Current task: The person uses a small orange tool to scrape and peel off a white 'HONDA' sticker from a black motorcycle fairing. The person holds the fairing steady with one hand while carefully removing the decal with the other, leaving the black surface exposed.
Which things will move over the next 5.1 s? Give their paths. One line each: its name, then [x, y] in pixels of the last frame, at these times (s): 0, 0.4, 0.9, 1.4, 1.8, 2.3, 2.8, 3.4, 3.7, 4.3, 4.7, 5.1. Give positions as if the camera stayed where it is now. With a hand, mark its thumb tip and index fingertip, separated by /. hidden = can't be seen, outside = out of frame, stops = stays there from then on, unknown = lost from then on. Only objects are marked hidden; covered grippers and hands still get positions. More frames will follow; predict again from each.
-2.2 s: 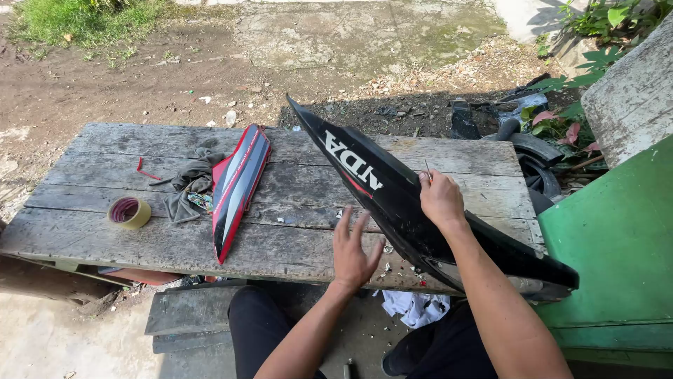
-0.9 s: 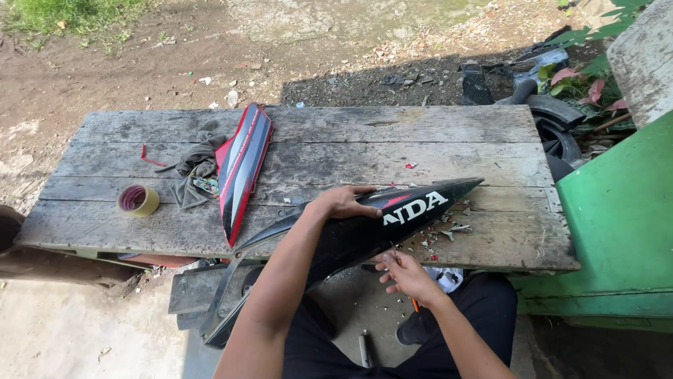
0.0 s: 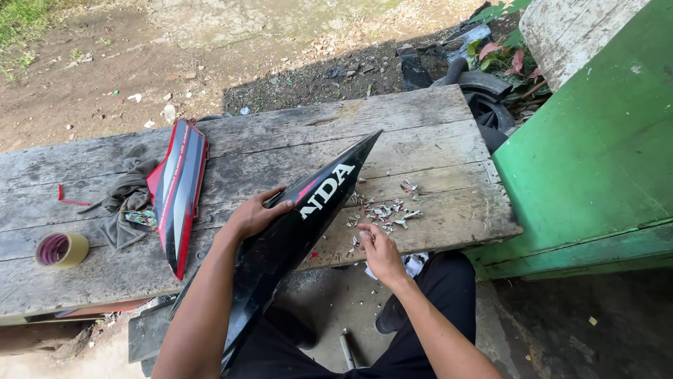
black Honda motorcycle fairing: [276, 244] [273, 245] [284, 244] [306, 254] [305, 251] stops
small orange utility knife: [370, 240] [424, 245] [395, 233] [365, 222] [370, 233] [359, 241] [353, 241] stops
left hand: [296, 205]/[284, 190] [300, 215]/[284, 193] [309, 215]/[295, 194] [341, 239]/[333, 197] [334, 229]/[332, 201] [339, 242]/[328, 201] [339, 242]/[329, 200] stops
right hand: [362, 235]/[357, 229] [395, 213]/[397, 192] [369, 213]/[363, 197] [360, 222]/[359, 211] [367, 239]/[364, 218] [356, 242]/[349, 227] [352, 244]/[343, 233] stops

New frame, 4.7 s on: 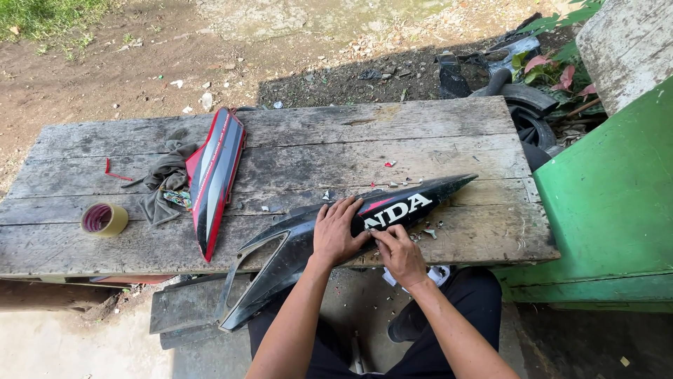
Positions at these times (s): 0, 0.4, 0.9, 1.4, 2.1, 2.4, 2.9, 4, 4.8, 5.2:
small orange utility knife: [379, 238] [377, 241] [396, 240] [378, 230] [381, 223] [380, 225] [380, 225] [376, 224] [381, 228] [373, 230]
right hand: [378, 240]/[370, 233] [375, 243]/[370, 234] [380, 245]/[381, 235] [371, 226]/[371, 221] [374, 220]/[376, 218] [372, 225]/[373, 219] [371, 222]/[372, 221] [369, 223]/[371, 219] [381, 236]/[377, 210] [372, 236]/[365, 226]

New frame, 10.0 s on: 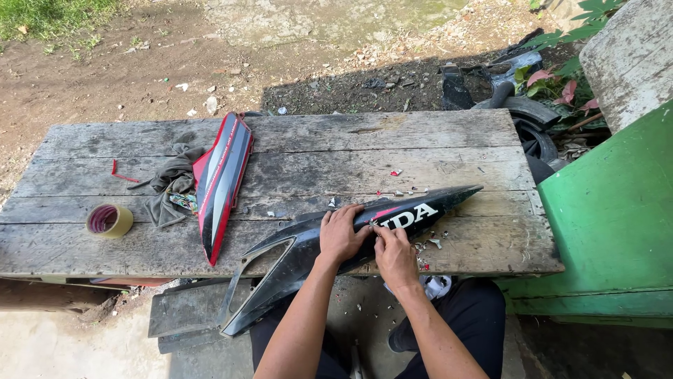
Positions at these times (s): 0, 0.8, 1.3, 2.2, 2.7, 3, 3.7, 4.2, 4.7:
small orange utility knife: [380, 235] [375, 230] [375, 233] [387, 232] [370, 220] [393, 218] [383, 230] [407, 237] [384, 232]
left hand: [369, 228]/[362, 206] [366, 228]/[363, 206] [366, 230]/[362, 207] [364, 241]/[360, 208] [362, 241]/[355, 211] [362, 241]/[356, 209] [366, 241]/[361, 208] [376, 258]/[370, 204] [372, 259]/[365, 203]
right hand: [379, 241]/[374, 231] [376, 239]/[368, 229] [376, 241]/[368, 232] [375, 233]/[381, 224] [372, 223]/[375, 218] [386, 212]/[385, 213] [379, 226]/[379, 223] [395, 235]/[400, 231] [379, 227]/[380, 224]

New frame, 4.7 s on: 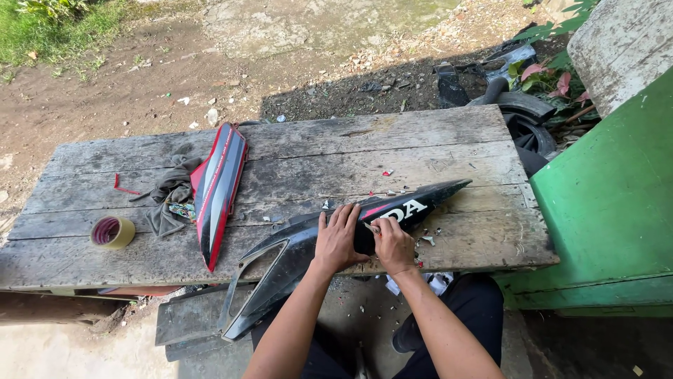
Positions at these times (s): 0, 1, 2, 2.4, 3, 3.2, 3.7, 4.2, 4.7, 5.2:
small orange utility knife: [377, 232] [381, 245] [384, 248] [380, 249] [381, 245] [380, 245] [379, 249] [387, 238] [382, 235] [391, 246]
left hand: [365, 259]/[357, 204] [366, 242]/[361, 205] [372, 240]/[359, 205] [372, 240]/[359, 206] [370, 240]/[360, 206] [370, 239]/[359, 206] [369, 240]/[358, 207] [366, 230]/[357, 206] stops
right hand: [372, 227]/[373, 224] [386, 245]/[377, 238] [380, 248]/[375, 240] [378, 249]/[375, 238] [380, 244]/[373, 240] [379, 246]/[373, 239] [375, 247]/[372, 236] [373, 241]/[377, 230] [375, 231]/[378, 228] [386, 226]/[384, 228]

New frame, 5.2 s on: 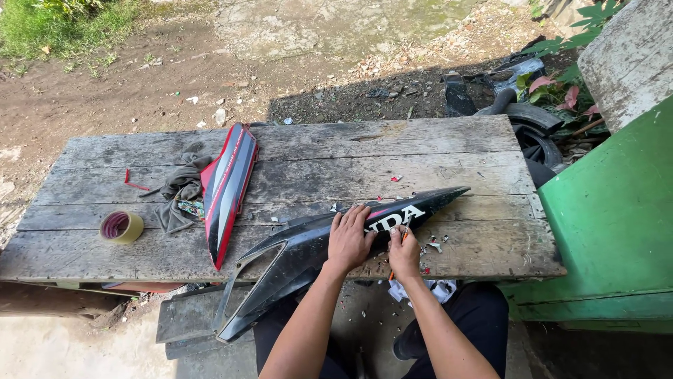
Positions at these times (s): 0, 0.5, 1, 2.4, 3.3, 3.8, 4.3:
small orange utility knife: [400, 251] [427, 254] [394, 243] [385, 249] [382, 249] [391, 243] [379, 237]
left hand: [375, 235]/[368, 209] [375, 240]/[368, 208] [373, 246]/[366, 208] [376, 245]/[365, 209] [375, 241]/[364, 210] [369, 232]/[365, 209] [366, 247]/[365, 210]
right hand: [395, 230]/[392, 232] [415, 233]/[416, 233] [395, 249]/[388, 227] [384, 252]/[379, 243] [381, 249]/[378, 239] [389, 245]/[387, 239] [371, 229]/[373, 229]

